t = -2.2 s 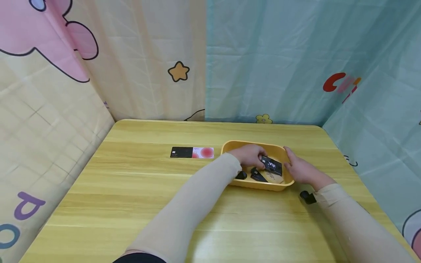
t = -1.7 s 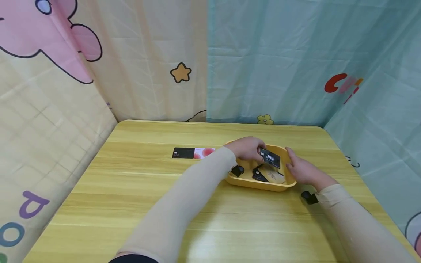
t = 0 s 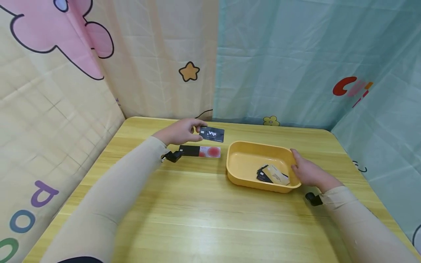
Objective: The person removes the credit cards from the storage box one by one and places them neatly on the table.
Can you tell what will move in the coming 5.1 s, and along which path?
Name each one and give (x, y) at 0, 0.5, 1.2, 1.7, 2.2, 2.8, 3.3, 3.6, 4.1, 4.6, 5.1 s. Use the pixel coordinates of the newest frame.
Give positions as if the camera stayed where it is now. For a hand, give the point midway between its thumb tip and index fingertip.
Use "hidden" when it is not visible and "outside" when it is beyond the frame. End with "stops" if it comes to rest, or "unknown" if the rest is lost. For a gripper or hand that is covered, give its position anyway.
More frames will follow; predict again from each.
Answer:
black VIP card: (212, 134) (193, 134) (174, 136) (167, 143) (163, 146) (165, 148) (167, 148) stops
left hand: (203, 133) (184, 133) (165, 137) (158, 142) (155, 146) (157, 147) (159, 147) stops

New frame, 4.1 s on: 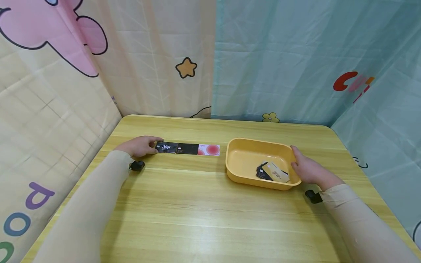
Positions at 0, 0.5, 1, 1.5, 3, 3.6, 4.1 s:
left hand: (158, 147) (158, 147) (158, 146) (158, 147) (207, 132) (250, 142) (261, 146)

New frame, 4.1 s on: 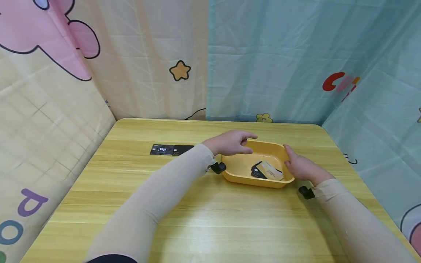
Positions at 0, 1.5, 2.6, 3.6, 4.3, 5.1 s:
left hand: (255, 146) (264, 166) stops

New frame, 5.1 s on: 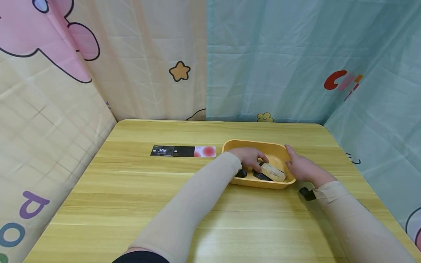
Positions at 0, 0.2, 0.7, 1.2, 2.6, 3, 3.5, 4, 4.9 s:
gold card: (273, 172) (274, 172) (274, 173) (274, 172) (274, 169) (274, 169) (274, 168) (275, 168) (274, 163)
left hand: (265, 169) (265, 169) (265, 169) (265, 168) (266, 164) (266, 164) (267, 164) (267, 163) (266, 157)

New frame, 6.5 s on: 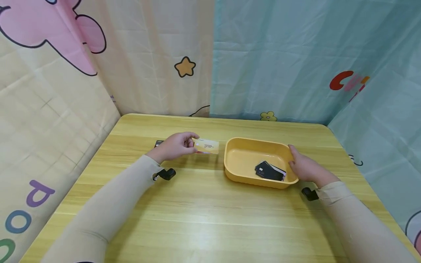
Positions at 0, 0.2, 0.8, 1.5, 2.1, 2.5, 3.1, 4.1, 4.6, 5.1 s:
gold card: (207, 146) (204, 152) (203, 161) (205, 162) (207, 165) (208, 163) (208, 159) (207, 158) stops
left hand: (197, 145) (194, 151) (195, 160) (195, 161) (199, 166) (200, 167) (199, 162) (200, 161) (201, 157) (228, 146)

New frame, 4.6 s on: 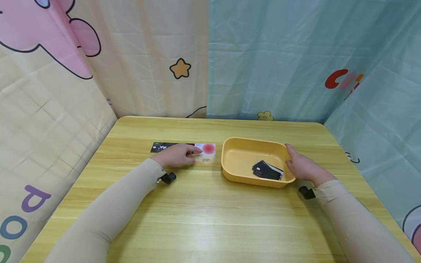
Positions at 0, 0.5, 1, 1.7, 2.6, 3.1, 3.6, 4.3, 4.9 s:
left hand: (198, 158) (224, 146) (250, 150) (262, 161) (261, 171) (261, 169) (261, 166) stops

